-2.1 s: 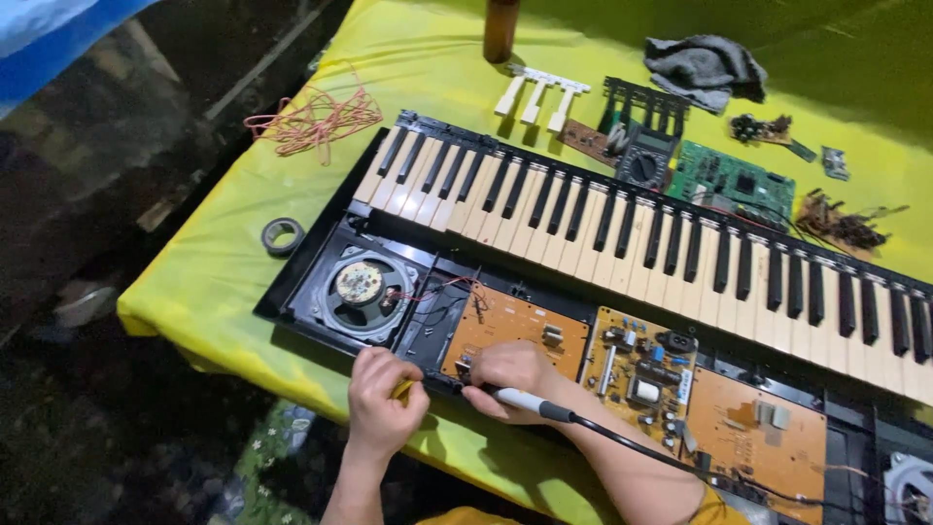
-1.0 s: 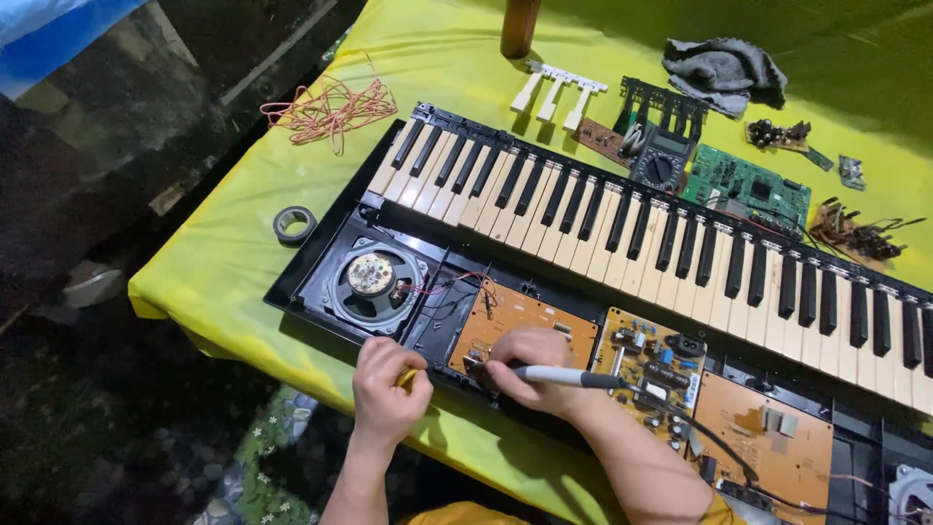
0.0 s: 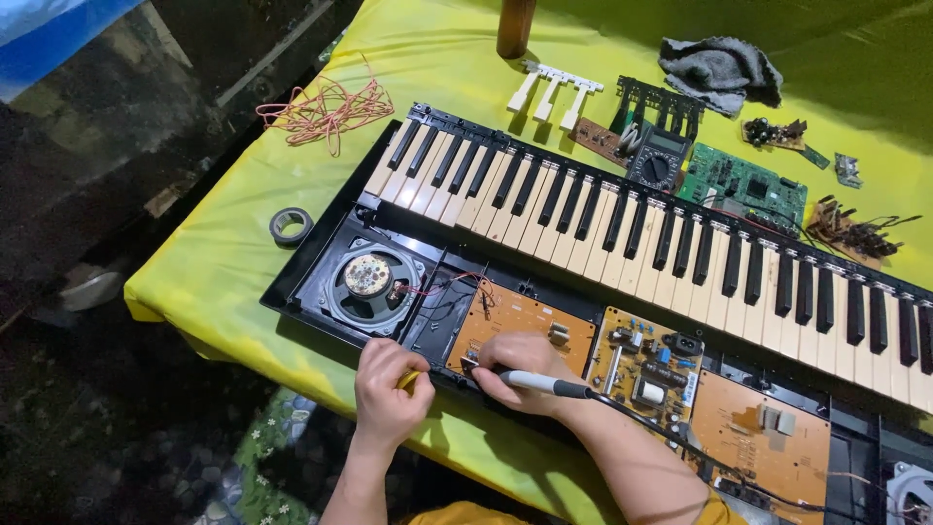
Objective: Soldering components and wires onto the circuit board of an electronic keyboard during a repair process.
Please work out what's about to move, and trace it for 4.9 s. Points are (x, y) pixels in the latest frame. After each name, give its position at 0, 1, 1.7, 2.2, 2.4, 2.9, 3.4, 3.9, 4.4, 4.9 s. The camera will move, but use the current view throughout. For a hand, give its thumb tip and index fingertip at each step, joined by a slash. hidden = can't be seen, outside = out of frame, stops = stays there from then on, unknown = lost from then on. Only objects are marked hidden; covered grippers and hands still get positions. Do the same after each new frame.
white and grey soldering iron: (525, 381) (533, 379) (529, 382) (532, 378) (532, 380) (538, 375) (527, 385) (537, 377) (551, 353) (537, 359)
solder wire with yellow holder: (407, 378) (406, 380) (407, 379) (406, 380) (406, 380) (406, 380) (406, 380) (404, 380) (409, 357) (421, 345)
left hand: (420, 371)/(423, 372) (420, 372)/(422, 373) (419, 372)/(422, 373) (419, 373)/(423, 373) (419, 373)/(422, 374) (420, 373)/(422, 374) (418, 373)/(422, 375) (416, 373)/(421, 376) (421, 355)/(424, 356) (430, 341)/(435, 342)
right hand: (472, 370)/(484, 373) (479, 368)/(491, 376) (475, 371)/(486, 377) (477, 370)/(488, 376) (478, 370)/(489, 377) (479, 367)/(488, 375) (475, 375)/(485, 379) (480, 371)/(493, 383) (500, 337)/(505, 353) (488, 343)/(494, 355)

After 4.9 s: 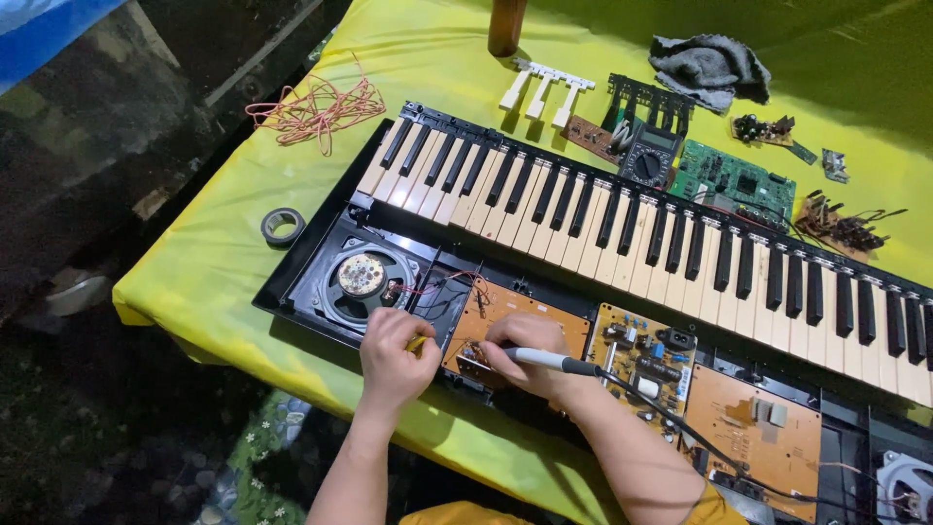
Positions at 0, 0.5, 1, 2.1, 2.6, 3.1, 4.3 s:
white and grey soldering iron: (532, 356) (530, 356) (528, 357) (541, 351) (544, 332) stops
right hand: (483, 340)/(489, 352) (481, 341)/(487, 351) (480, 343)/(487, 355) (489, 338)/(493, 350) (495, 324)/(499, 341) stops

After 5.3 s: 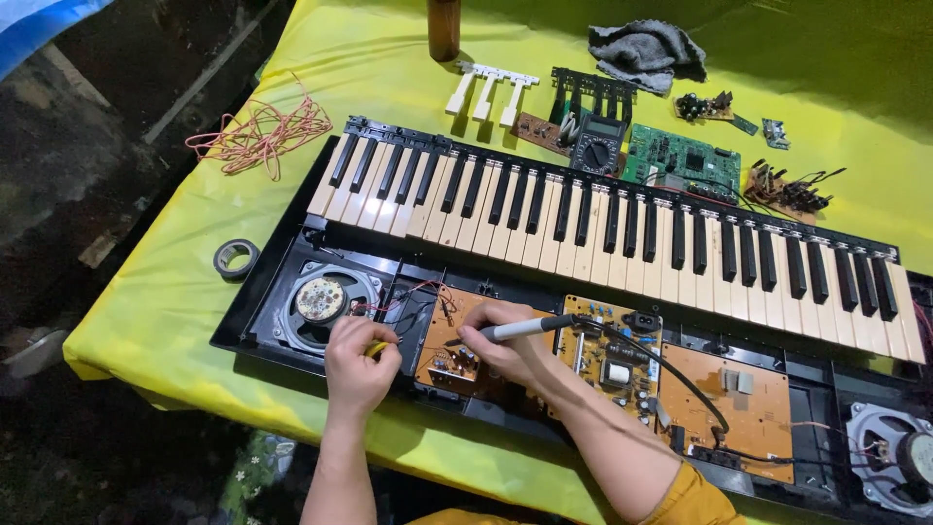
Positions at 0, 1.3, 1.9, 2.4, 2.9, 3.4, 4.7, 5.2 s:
white and grey soldering iron: (509, 331) (513, 323) (508, 330) (514, 317) (508, 320) (524, 308) stops
solder wire with yellow holder: (375, 349) (386, 354) (387, 357) (377, 355) (378, 356) (404, 345) stops
left hand: (390, 347)/(393, 346) (401, 349)/(406, 350) (403, 351)/(408, 351) (391, 349)/(396, 351) (390, 351)/(395, 352) (413, 345)/(417, 341) (424, 348)/(428, 346) (423, 345)/(425, 346)
right hand: (459, 328)/(462, 335) (465, 324)/(471, 337) (464, 327)/(468, 341) (463, 320)/(470, 329) (452, 327)/(462, 333) (475, 306)/(482, 318) stops

